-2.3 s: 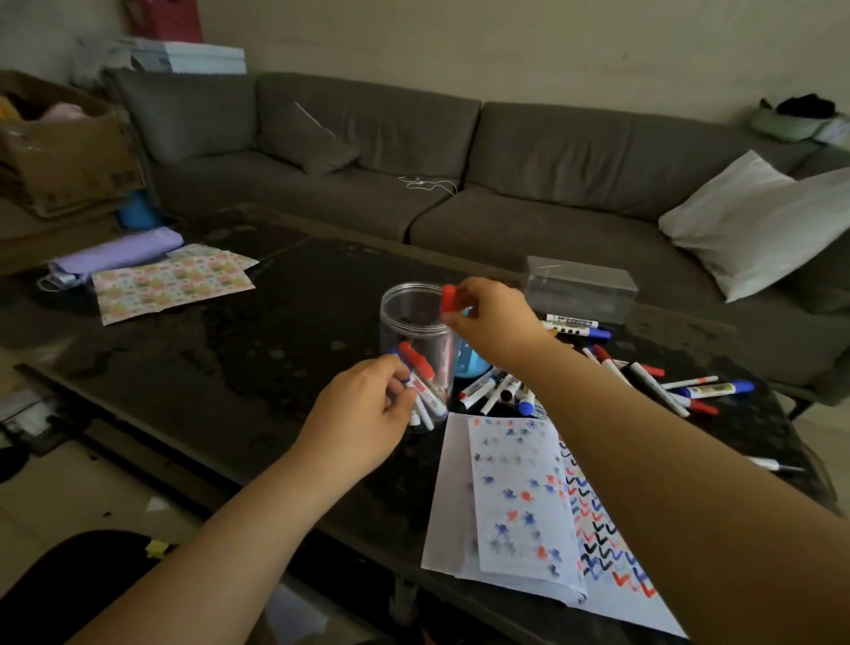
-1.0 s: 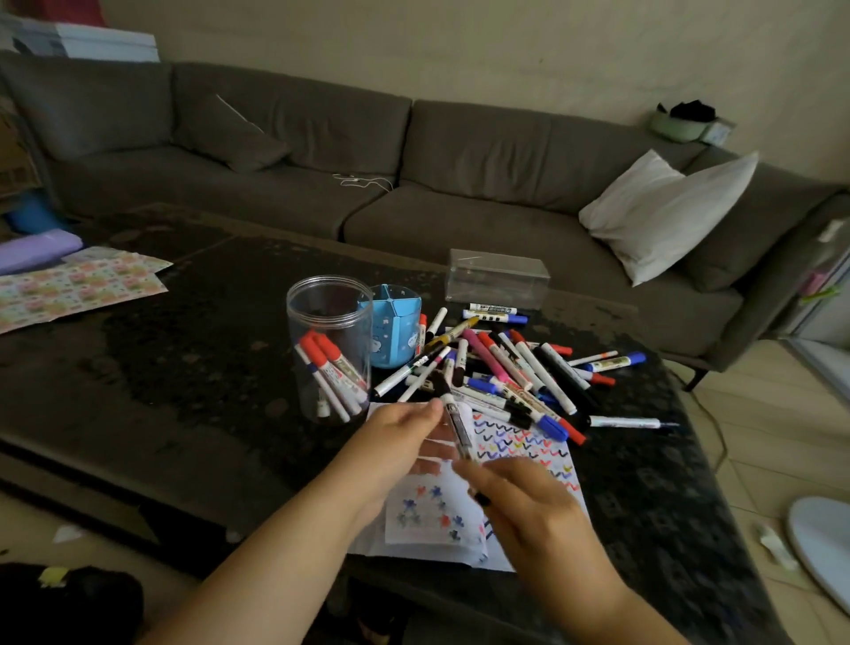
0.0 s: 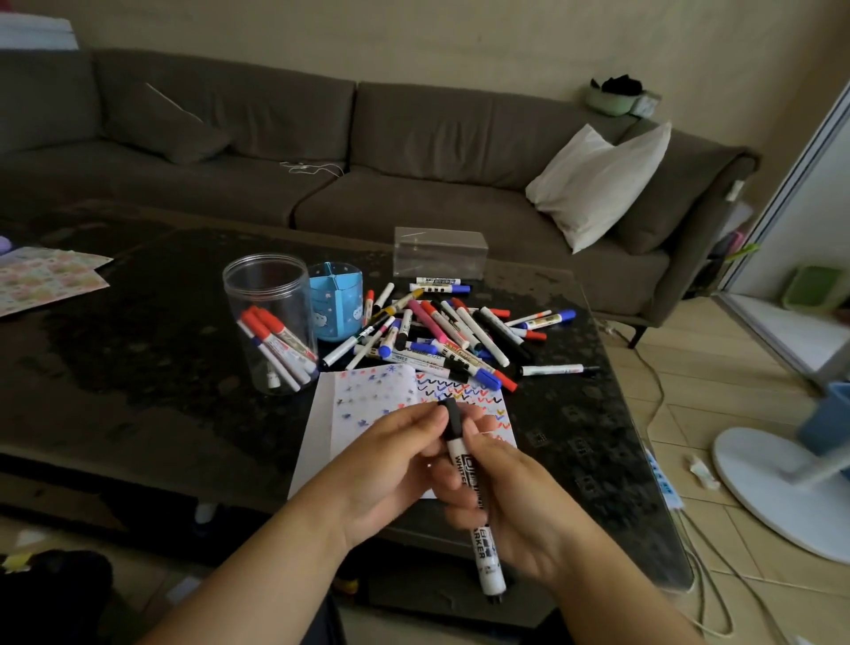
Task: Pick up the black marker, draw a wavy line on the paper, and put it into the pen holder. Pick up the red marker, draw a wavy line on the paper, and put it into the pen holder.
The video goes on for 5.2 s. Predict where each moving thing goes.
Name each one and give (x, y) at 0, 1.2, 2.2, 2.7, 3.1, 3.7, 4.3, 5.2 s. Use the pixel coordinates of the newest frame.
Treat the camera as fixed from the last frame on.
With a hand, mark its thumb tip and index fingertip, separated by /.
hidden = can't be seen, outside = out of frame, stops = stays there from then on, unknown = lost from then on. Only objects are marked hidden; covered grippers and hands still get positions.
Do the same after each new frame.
black whiteboard marker: (473, 505) (552, 458) (540, 470) (534, 439) (527, 437) (396, 422) outside hidden
black marker cap: (450, 418) (430, 436) (419, 440) (423, 430) (448, 472) (325, 448) outside hidden
left hand: (454, 415)/(488, 418) (440, 442)/(439, 434) (428, 446)/(430, 436) (423, 430)/(425, 419) (451, 467)/(463, 482) (338, 451)/(351, 455) outside (267, 430)/(266, 422)
right hand: (455, 419)/(423, 448) (516, 431)/(496, 447) (499, 462)/(510, 474) (494, 418)/(496, 439) (475, 415)/(498, 458) (454, 390)/(443, 397) outside (353, 411)/(346, 396)

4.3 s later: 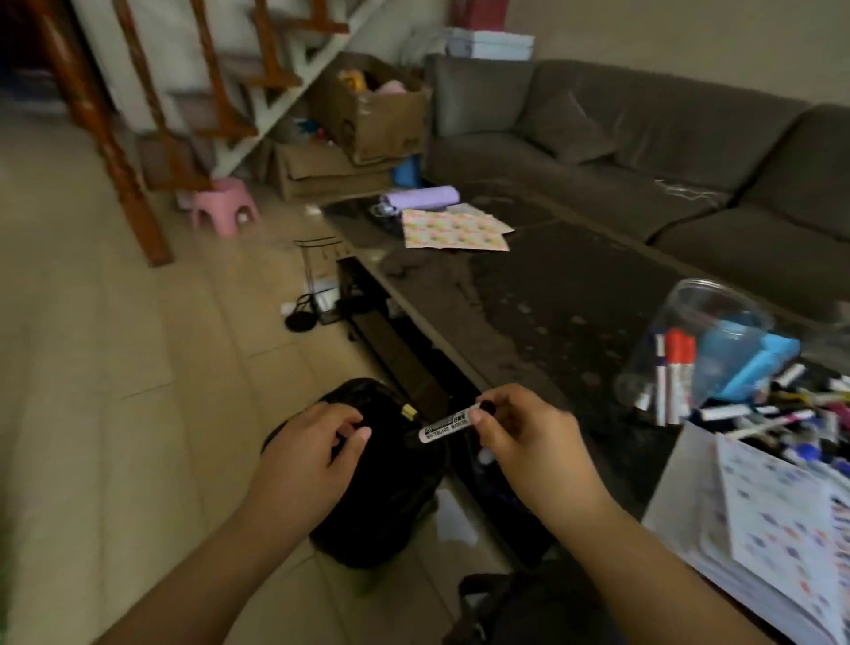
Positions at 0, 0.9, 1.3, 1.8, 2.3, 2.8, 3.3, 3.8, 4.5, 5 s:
left hand: (367, 424)/(367, 411) (699, 467)/(699, 459) outside outside outside outside outside outside outside outside
right hand: (473, 410)/(471, 407) (805, 513)/(796, 489) outside outside outside outside outside outside outside outside

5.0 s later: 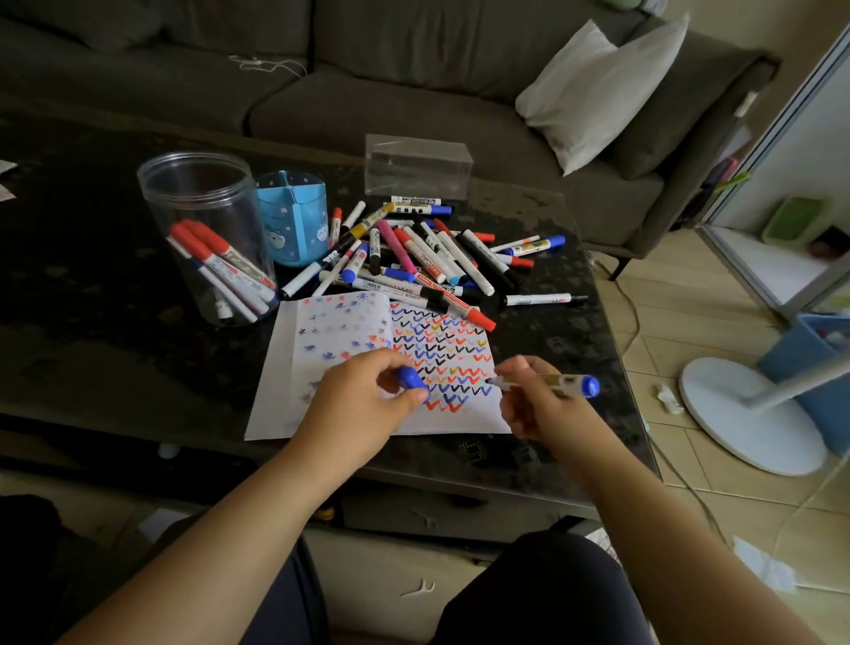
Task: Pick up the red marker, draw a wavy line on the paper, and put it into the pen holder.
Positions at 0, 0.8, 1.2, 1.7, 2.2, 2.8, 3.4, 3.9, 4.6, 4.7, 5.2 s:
blue marker with gold label: (545, 384) (523, 400) (541, 393) (532, 348) (503, 353) (331, 338) (231, 158) (234, 261) stops
red-capped marker: (462, 309) (462, 309) (462, 309) (462, 309) (462, 309) hidden hidden hidden (460, 307) (459, 307) (492, 306)
blue marker cap: (410, 380) (411, 392) (404, 384) (405, 352) (418, 386) (261, 344) (225, 100) (211, 235) stops
red marker cap: (481, 321) (481, 321) (481, 321) (481, 321) (481, 321) hidden hidden hidden (477, 314) (477, 317) (486, 250)
left hand: (425, 390)/(417, 377) (426, 397)/(418, 381) (410, 385)/(411, 369) (393, 347)/(411, 348) (413, 383)/(429, 393) (269, 345)/(263, 347) (132, 205)/(132, 199) (185, 228)/(188, 226) (368, 291)/(367, 287) (380, 295)/(379, 289) (395, 308)/(399, 305)
right hand: (508, 360)/(489, 378) (469, 399)/(479, 407) (481, 385)/(489, 392) (484, 317)/(488, 349) (464, 322)/(494, 364) (377, 315)/(386, 273) (199, 132)/(197, 56) (238, 168)/(233, 135) (468, 309)/(473, 310) (466, 314)/(474, 308) (480, 277)/(479, 274)

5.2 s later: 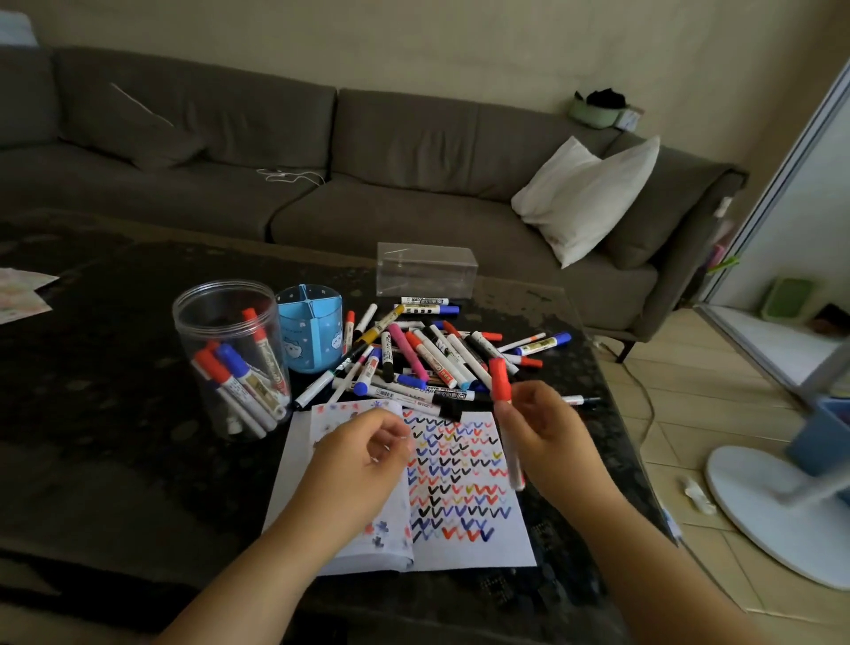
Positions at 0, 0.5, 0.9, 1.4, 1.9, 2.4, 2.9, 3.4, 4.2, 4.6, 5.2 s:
red-capped marker: (507, 423) (477, 589) (486, 557) (591, 551) (572, 521) (557, 521) (568, 520) (592, 494) (535, 494) (351, 487) (65, 505)
red marker cap: (501, 380) (450, 495) (372, 440) (442, 518) (468, 545) (473, 547) (470, 546) (453, 499) (439, 527) (301, 490) (78, 441)
left hand: (411, 436)/(416, 434) (461, 503)/(486, 521) (383, 431)/(399, 440) (465, 527)/(468, 529) (488, 550)/(488, 545) (487, 548)/(482, 545) (486, 548)/(483, 542) (452, 502)/(468, 500) (457, 533)/(466, 565) (310, 498)/(311, 503) outside
right hand: (495, 400)/(493, 396) (464, 532)/(428, 575) (477, 583)/(486, 638) (571, 538)/(545, 511) (530, 510)/(519, 519) (508, 520)/(516, 528) (519, 516)/(526, 527) (539, 468)/(553, 503) (485, 462)/(510, 536) (362, 517)/(352, 463) (27, 510)/outside

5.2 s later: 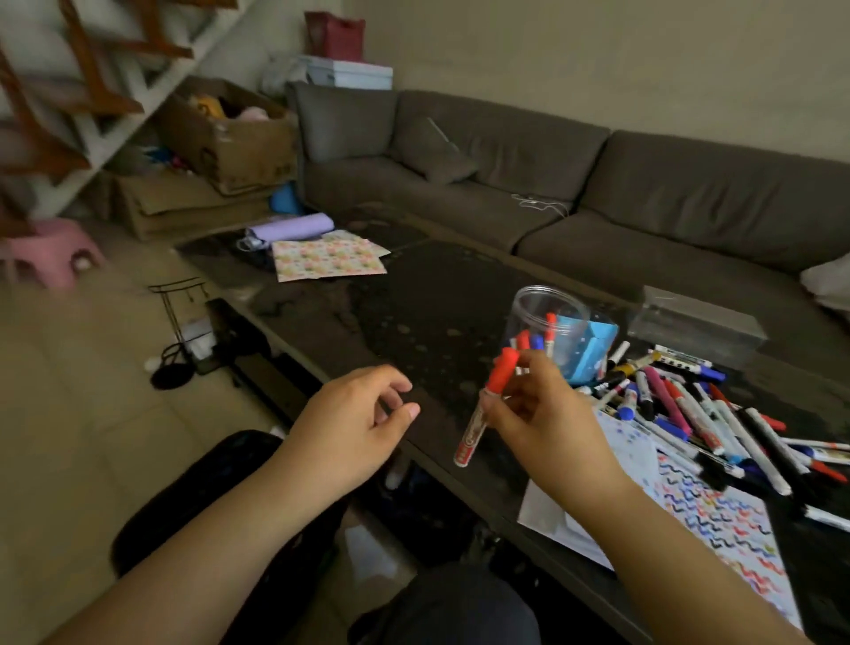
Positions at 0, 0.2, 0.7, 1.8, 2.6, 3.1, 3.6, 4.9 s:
red-capped marker: (486, 406) (467, 403) (577, 463) (555, 363) stops
black marker with red logo: (826, 517) (826, 517) (826, 517) (826, 517) (826, 517) outside (803, 556) outside
red marker cap: (502, 370) (489, 370) (602, 436) hidden (549, 349) stops
black marker cap: outside outside outside outside hidden hidden (838, 489) (815, 555)
left hand: (417, 401)/(414, 384) (393, 401)/(391, 386) (523, 463)/(533, 454) (536, 365)/(540, 355) (736, 450)/(738, 443) (764, 482)/(757, 473) (790, 493)/(790, 505) (817, 563)/outside
right hand: (483, 399)/(493, 373) (462, 391)/(470, 378) (598, 450)/(606, 444) (576, 308)/(581, 295) (848, 530)/(845, 511) outside/(837, 520) (816, 575)/(795, 541) (818, 578)/(801, 628)

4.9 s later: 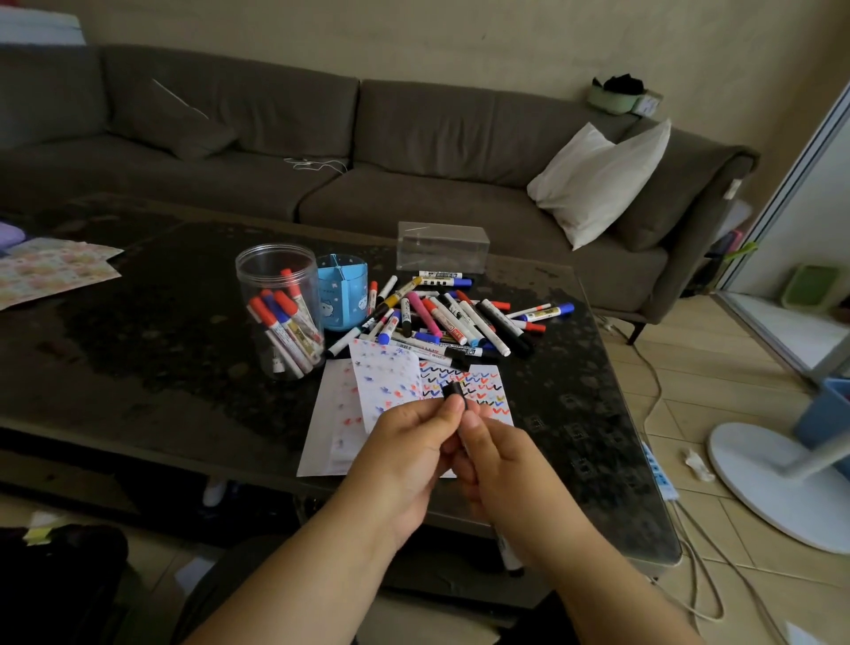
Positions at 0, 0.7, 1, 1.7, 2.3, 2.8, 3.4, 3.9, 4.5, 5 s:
black marker with red logo: (481, 476) (553, 452) (563, 444) (566, 436) (568, 438) (581, 397) (574, 419) (570, 408) (362, 376) (298, 301)
black marker cap: (453, 394) (451, 395) (470, 437) (489, 451) (489, 449) (476, 404) (468, 451) (462, 435) (309, 382) (300, 279)
left hand: (461, 398)/(492, 411) (461, 397)/(465, 403) (480, 447)/(479, 436) (504, 472)/(499, 463) (499, 468)/(500, 453) (476, 426)/(481, 415) (472, 453)/(486, 450) (482, 427)/(488, 445) (341, 385)/(340, 384) (268, 325)/(265, 292)
right hand: (459, 409)/(448, 450) (534, 415)/(523, 400) (541, 436)/(530, 416) (519, 440)/(536, 454) (525, 439)/(544, 454) (537, 397)/(557, 417) (530, 405)/(542, 441) (520, 387)/(557, 429) (434, 374)/(426, 402) (312, 307)/(309, 296)

